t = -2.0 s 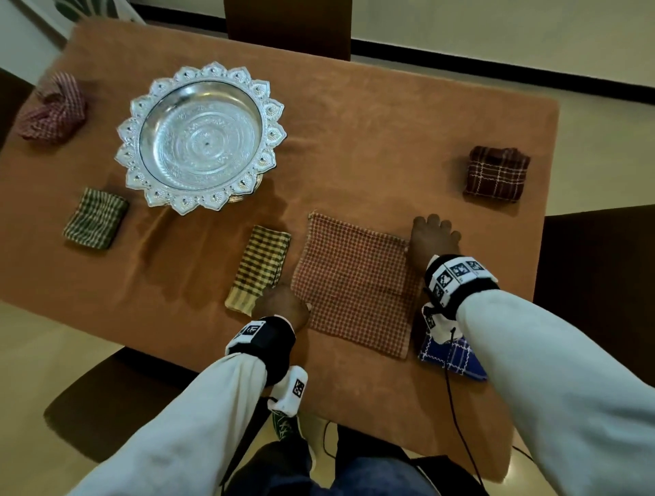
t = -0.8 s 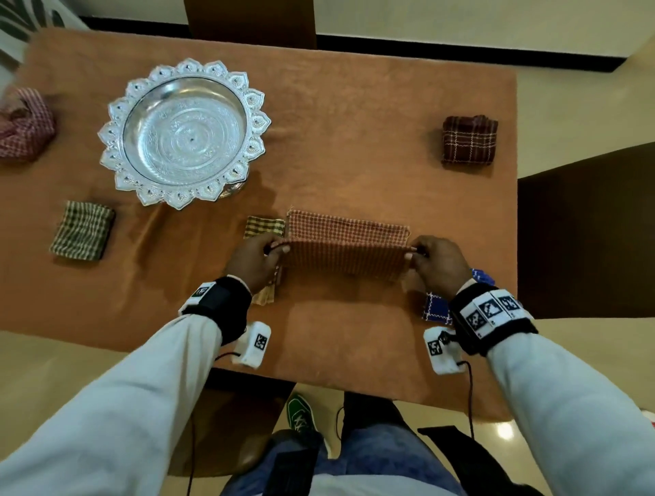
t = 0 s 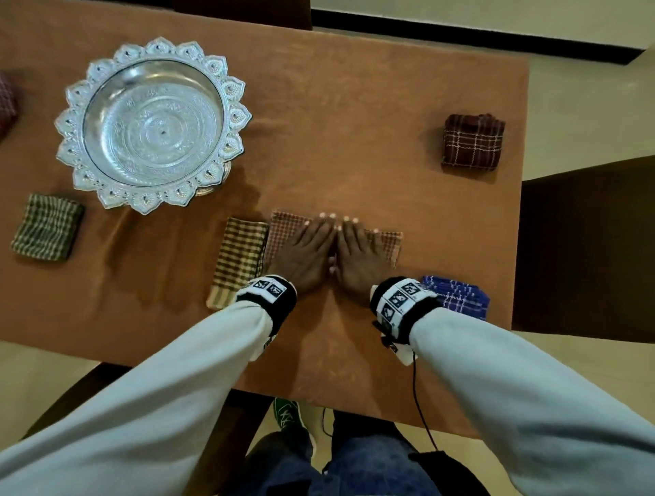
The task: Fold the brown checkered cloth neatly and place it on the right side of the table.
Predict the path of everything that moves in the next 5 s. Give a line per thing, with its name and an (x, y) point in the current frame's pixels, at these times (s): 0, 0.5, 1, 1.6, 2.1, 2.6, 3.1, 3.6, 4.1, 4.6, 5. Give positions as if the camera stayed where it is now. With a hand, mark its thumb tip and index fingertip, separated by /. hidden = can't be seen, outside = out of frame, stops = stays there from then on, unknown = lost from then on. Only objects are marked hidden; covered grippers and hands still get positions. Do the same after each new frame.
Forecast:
brown checkered cloth: (334, 243) (324, 251) (343, 244) (344, 231) (337, 235) (335, 206) (336, 206) (332, 208) (333, 208) (331, 124) (314, 77)
left hand: (331, 255)/(329, 228) (292, 258)/(281, 261) (294, 216)/(294, 227) (347, 277)/(330, 288) (315, 291)/(331, 277) (320, 198)/(315, 199) (309, 193)/(299, 195) (328, 224)/(313, 195) (327, 209)/(312, 215) (320, 115)/(320, 114) (296, 57)/(284, 65)
right hand: (332, 261)/(339, 227) (375, 254)/(378, 227) (380, 242)/(387, 242) (377, 277)/(374, 283) (372, 278)/(358, 273) (350, 198)/(352, 199) (357, 184)/(359, 185) (334, 224)/(344, 192) (353, 208)/(362, 212) (348, 128)/(343, 134) (325, 88)/(324, 87)

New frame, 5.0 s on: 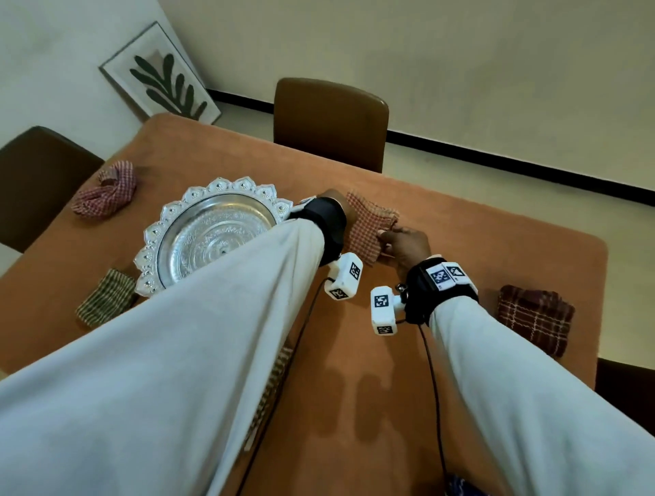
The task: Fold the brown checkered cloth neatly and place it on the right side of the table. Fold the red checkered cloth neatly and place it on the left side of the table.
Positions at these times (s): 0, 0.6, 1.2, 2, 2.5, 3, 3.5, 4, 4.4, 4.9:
brown checkered cloth: (368, 227) (352, 226) (350, 237) (350, 237) hidden hidden hidden hidden hidden hidden
red checkered cloth: (107, 190) (107, 190) (107, 190) (107, 190) (107, 190) (107, 190) (85, 187) (31, 266) (43, 266) outside
left hand: (355, 211)/(344, 211) (331, 215)/(324, 214) (317, 235)/(320, 236) outside outside (32, 243)/(42, 246) (47, 212)/(56, 211) outside (26, 253)/(16, 261) outside
right hand: (377, 236)/(377, 233) (360, 232)/(363, 232) (355, 280)/(355, 272) outside (32, 439)/(43, 430) (35, 305)/(45, 303) (37, 286)/(49, 284) (2, 297)/(16, 288) (7, 276)/(22, 273) outside

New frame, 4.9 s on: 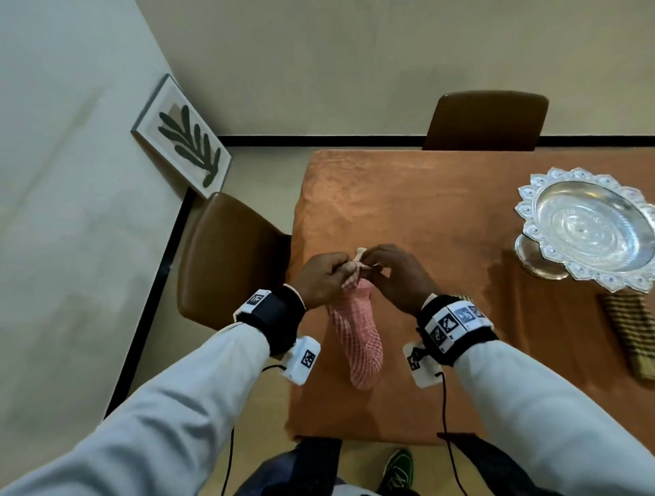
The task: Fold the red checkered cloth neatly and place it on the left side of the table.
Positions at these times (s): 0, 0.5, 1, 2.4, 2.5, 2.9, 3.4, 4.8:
red checkered cloth: (356, 325) (373, 268) (353, 257) (375, 254) (374, 254) (372, 244) stops
left hand: (353, 265)/(351, 276) (384, 231)/(377, 222) (323, 170)/(326, 170) (305, 294)/(305, 293) (299, 297)/(299, 298) (306, 224)/(306, 225) (311, 214)/(308, 216) (328, 260)/(315, 241)
right hand: (365, 274)/(361, 268) (378, 218)/(387, 217) (414, 259)/(420, 272) (462, 299)/(456, 298) (460, 297)/(460, 296) (445, 226)/(441, 225) (434, 218)/(429, 217) (398, 259)/(416, 241)

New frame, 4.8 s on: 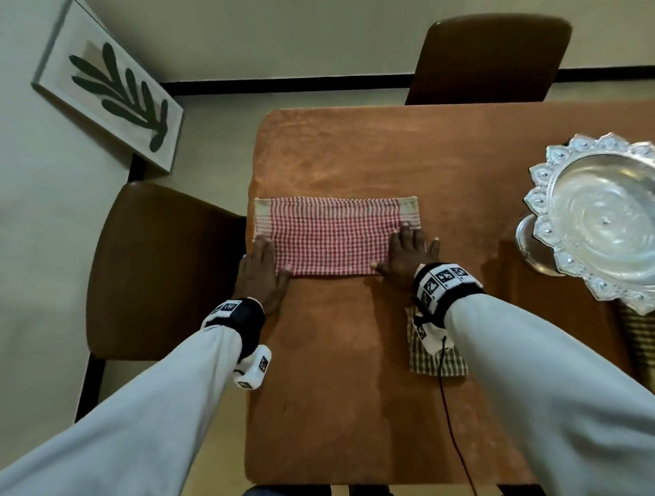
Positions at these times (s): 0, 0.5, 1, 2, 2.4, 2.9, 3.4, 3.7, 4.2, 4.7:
red checkered cloth: (337, 236) (330, 236) (331, 195) (332, 219) (330, 223) (327, 262) (327, 280) (326, 256) (328, 244) (324, 244)
left hand: (286, 265)/(269, 240) (269, 258)/(261, 268) (252, 106)/(249, 114) (317, 248)/(311, 254) (322, 272)/(298, 272) (298, 325)/(304, 317) (295, 344)/(285, 347) (290, 246)/(289, 246) (292, 210)/(288, 211) (305, 256)/(299, 228)
right hand: (373, 260)/(396, 232) (396, 205)/(395, 203) (396, 192)/(400, 200) (374, 274)/(373, 277) (376, 284)/(369, 289) (383, 341)/(366, 329) (380, 341)/(382, 346) (362, 246)/(358, 247) (360, 212)/(363, 213) (333, 257)/(343, 225)

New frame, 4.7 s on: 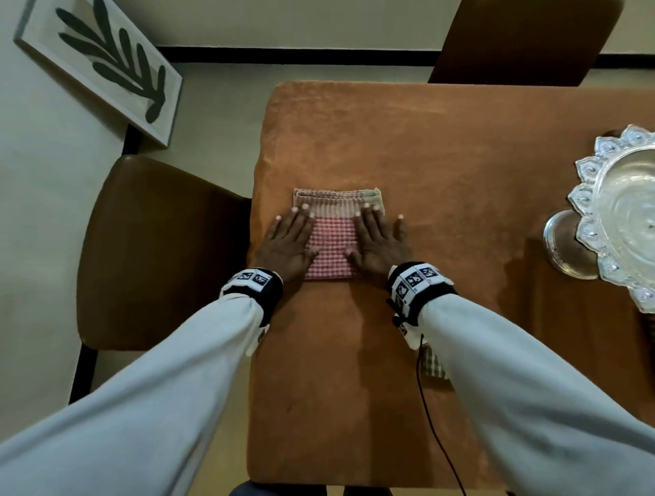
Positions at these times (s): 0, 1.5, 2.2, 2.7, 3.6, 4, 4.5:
red checkered cloth: (337, 234) (338, 240) (338, 237) (337, 238) (343, 239) (345, 252) (340, 246)
left hand: (317, 246)/(310, 215) (301, 276)/(307, 261) (298, 227)/(288, 226) (331, 255)/(318, 224) (314, 228)/(305, 226) (322, 273)/(334, 248) (332, 283)/(342, 266)
right hand: (346, 248)/(358, 214) (381, 266)/(362, 257) (381, 223)/(384, 217) (337, 256)/(352, 234) (371, 243)/(378, 237) (379, 264)/(386, 264) (375, 277)/(349, 254)

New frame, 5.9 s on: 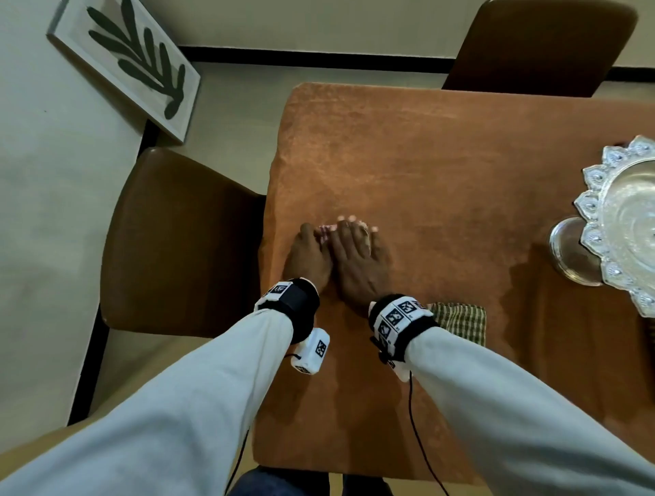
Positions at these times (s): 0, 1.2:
red checkered cloth: (332, 239) (420, 178)
left hand: (325, 239)/(317, 237) (416, 175)/(411, 172)
right hand: (336, 258)/(337, 227) (433, 173)/(431, 185)

